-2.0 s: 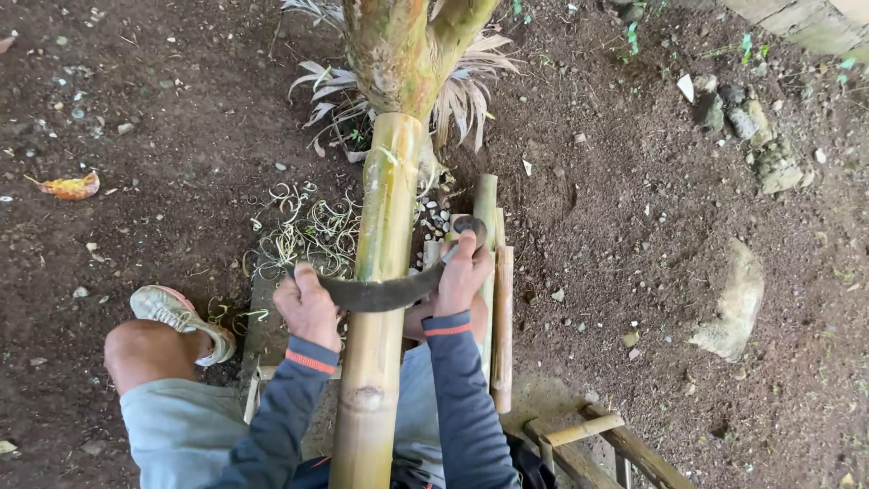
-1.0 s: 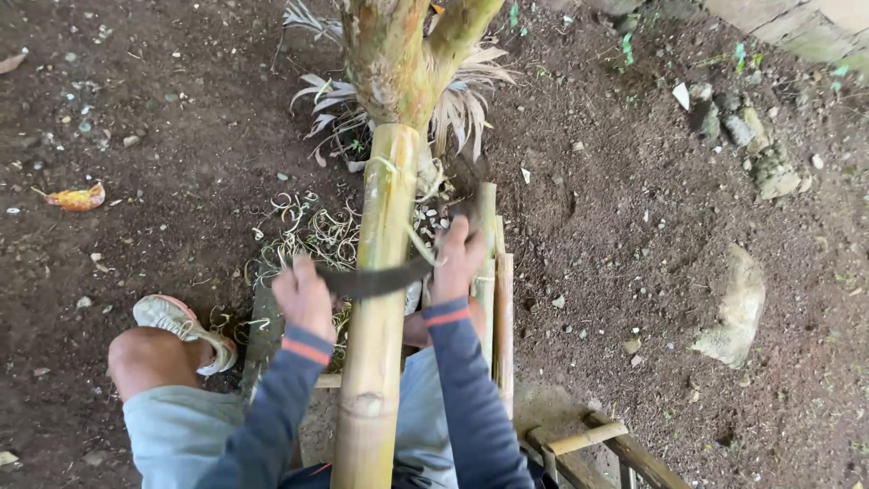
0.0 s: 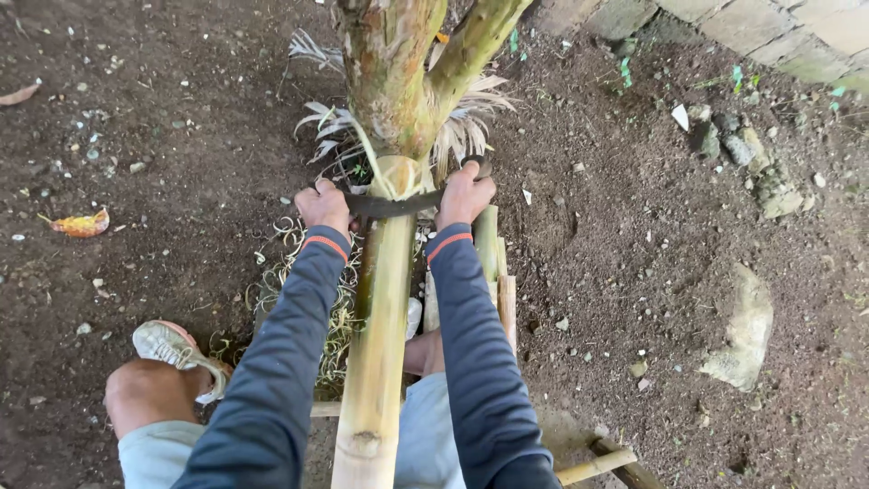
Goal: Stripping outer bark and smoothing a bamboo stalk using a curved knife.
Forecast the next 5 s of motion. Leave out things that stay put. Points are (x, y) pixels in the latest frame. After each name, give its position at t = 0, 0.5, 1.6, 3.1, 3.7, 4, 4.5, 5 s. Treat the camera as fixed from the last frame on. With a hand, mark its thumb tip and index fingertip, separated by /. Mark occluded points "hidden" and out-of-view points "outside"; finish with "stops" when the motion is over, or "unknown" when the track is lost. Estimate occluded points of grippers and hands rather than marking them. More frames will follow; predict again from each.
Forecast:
curved knife: (402, 206) (393, 283) (398, 220) (404, 383) (393, 381) (396, 362) (383, 370) (402, 402)
long bamboo stalk: (382, 323) (382, 323) (382, 323) (362, 345) stops
left hand: (324, 177)/(324, 189) (307, 262)/(309, 272) (320, 206)/(319, 216) (363, 413)/(370, 390) (385, 422)/(349, 386) (360, 415)/(325, 378) (304, 329)/(313, 351) (328, 370)/(334, 375)
right hand: (475, 165)/(468, 172) (467, 223)/(458, 226) (466, 164)/(463, 168) (470, 333)/(448, 345) (453, 335)/(435, 335) (463, 321)/(446, 320) (458, 309)/(442, 312) (522, 350)/(487, 347)

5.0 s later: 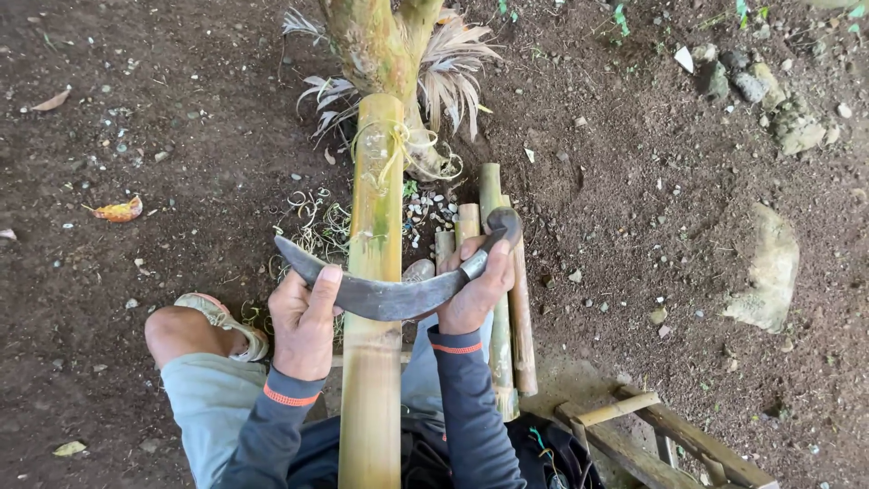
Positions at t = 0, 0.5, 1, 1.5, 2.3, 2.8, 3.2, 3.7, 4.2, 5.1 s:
curved knife: (401, 300) (384, 291) (392, 313) (394, 283) (394, 225) (388, 170) (388, 222) (385, 296) (386, 251) (384, 177)
left hand: (331, 271)/(338, 280) (408, 295)/(397, 279) (336, 277)/(337, 294) (310, 233)/(319, 265) (311, 169)/(327, 201) (321, 112)/(329, 145) (306, 175)/(316, 207) (301, 255)/(313, 291) (305, 204)/(320, 241) (313, 131)/(318, 156)
right hand: (509, 246)/(478, 250) (494, 270)/(483, 249) (494, 276)/(480, 257) (470, 232)/(453, 237) (458, 188)/(447, 195) (458, 143)/(452, 155) (453, 182)/(443, 191) (458, 242)/(440, 250) (456, 202)/(443, 209) (456, 151)/(448, 156)

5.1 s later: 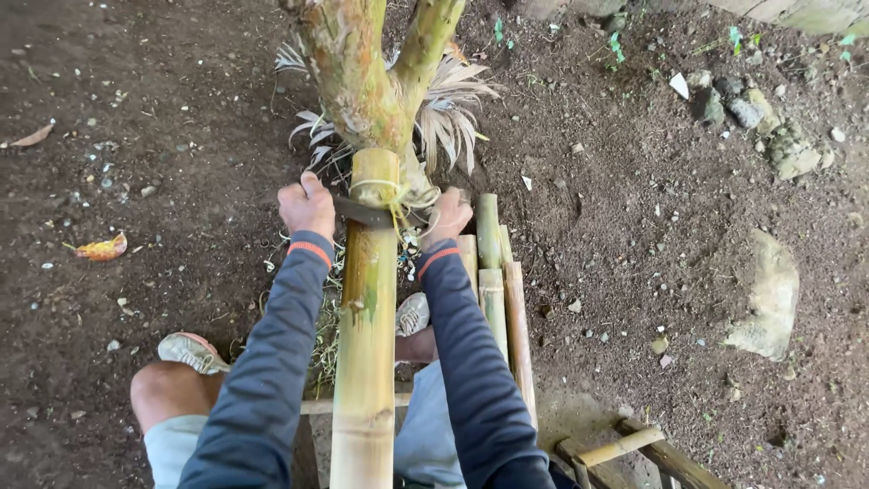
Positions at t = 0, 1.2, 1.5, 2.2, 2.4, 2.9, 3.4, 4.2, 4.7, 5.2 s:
curved knife: (379, 217) (363, 402) (371, 406) (376, 403) (379, 394) (402, 390) (392, 357) (388, 335) (395, 278) (387, 220)
left hand: (306, 174)/(311, 197) (255, 370)/(287, 384) (264, 378)/(297, 388) (307, 397)/(312, 396) (302, 388)/(311, 385) (299, 348)/(318, 361) (292, 300)/(317, 323) (295, 297)/(317, 328) (308, 230)/(326, 253) (314, 181)/(325, 202)
right hand: (453, 189)/(444, 193) (415, 381)/(402, 361) (394, 382)/(402, 351) (395, 372)/(404, 344) (404, 370)/(402, 352) (439, 361)/(421, 355) (472, 309)/(456, 308) (467, 276)/(456, 276) (464, 236)/(455, 242) (463, 187)/(454, 201)

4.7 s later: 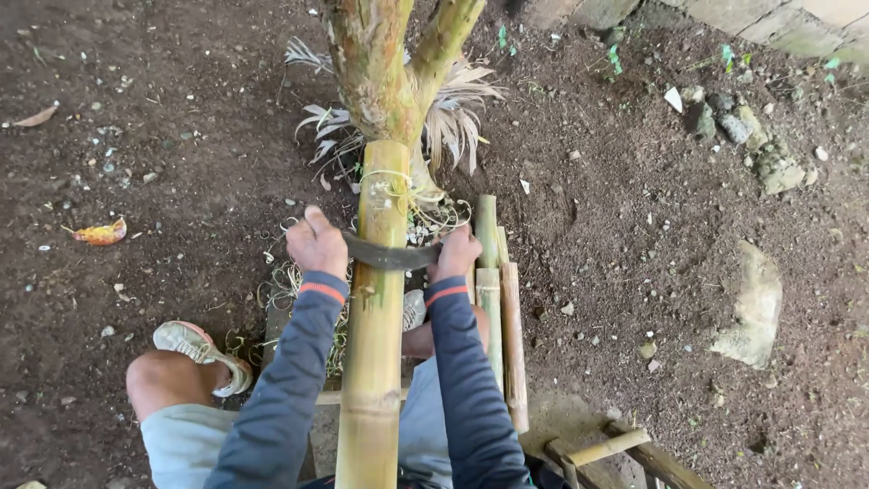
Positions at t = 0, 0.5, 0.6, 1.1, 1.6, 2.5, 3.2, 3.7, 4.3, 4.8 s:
curved knife: (394, 258) (387, 202) (387, 230) (380, 350) (385, 281) (385, 215) (380, 345) (390, 267) (395, 207) (393, 197)
left hand: (311, 204)/(327, 229) (318, 157)/(327, 180) (312, 180)/(320, 204) (287, 303)/(300, 337) (301, 236)/(316, 265) (313, 161)/(327, 189) (291, 300)/(308, 332) (306, 226)/(324, 253) (317, 162)/(324, 185) (315, 156)/(323, 176)
right hand: (462, 221)/(453, 227) (462, 175)/(452, 188) (464, 194)/(458, 201) (461, 293)/(451, 296) (467, 236)/(459, 240) (464, 192)/(456, 197) (466, 282)/(453, 284) (470, 218)/(464, 224) (475, 169)/(463, 177) (466, 172)/(463, 177)

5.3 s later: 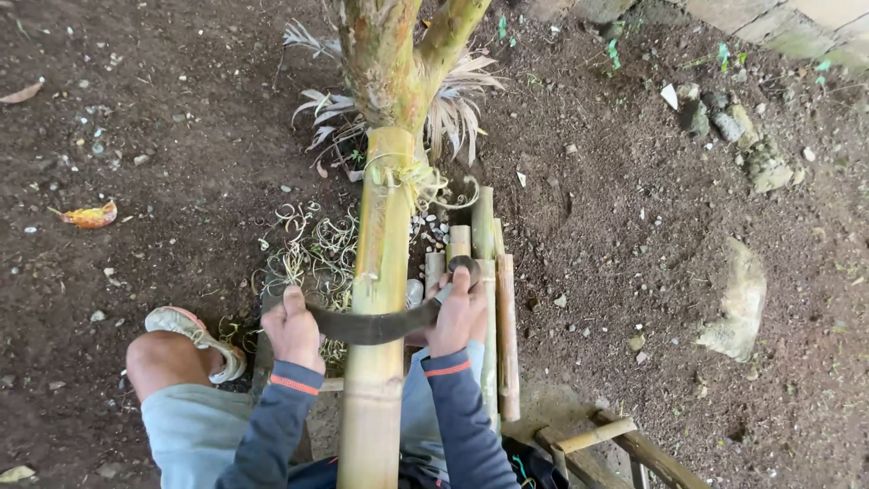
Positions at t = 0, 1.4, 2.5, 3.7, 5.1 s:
curved knife: (377, 327) (388, 244) (387, 253) (494, 275) (437, 285)
clump of curly bamboo shavings: (413, 181) (413, 181) (413, 181) (413, 181) (227, 239)
left hand: (290, 288)/(309, 312) (303, 209)/(304, 224) (304, 218)/(307, 231) (403, 243)/(349, 179) (237, 234)/(219, 242)
right hand: (462, 267)/(456, 272) (467, 197)/(465, 200) (466, 197)/(464, 199) (541, 255)/(532, 250) (501, 311)/(496, 303)

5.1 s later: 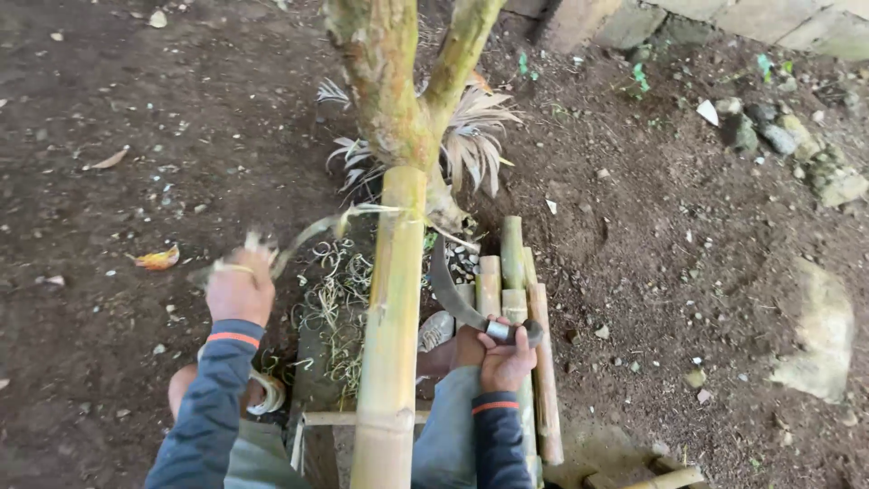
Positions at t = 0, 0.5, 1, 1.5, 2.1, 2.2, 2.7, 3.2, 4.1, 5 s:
curved knife: (459, 304) (464, 312) (464, 317) (461, 302) (473, 338) (471, 331) (460, 317) (452, 326) (458, 317) (475, 309)
long bamboo stalk: (391, 329) (383, 348) (394, 348) (406, 340) (400, 362) (404, 360) (409, 356) (399, 360) (396, 347) (396, 347)
left hand: (272, 256)/(257, 264) (359, 405)/(406, 408) (401, 401)/(407, 392) (411, 401)/(417, 390) (400, 401)/(412, 393) (404, 402)/(415, 393) (406, 398)/(416, 390) (394, 402)/(409, 400) (405, 228)/(408, 199) (325, 305)/(319, 282)
right hand: (524, 329)/(519, 321) (524, 320)/(523, 314) (522, 319)/(522, 313) (502, 290)/(505, 284) (515, 327)/(524, 319) (508, 317)/(514, 313) (502, 307)/(504, 303) (499, 313)/(502, 309) (515, 310)/(513, 307) (542, 327)/(533, 321)

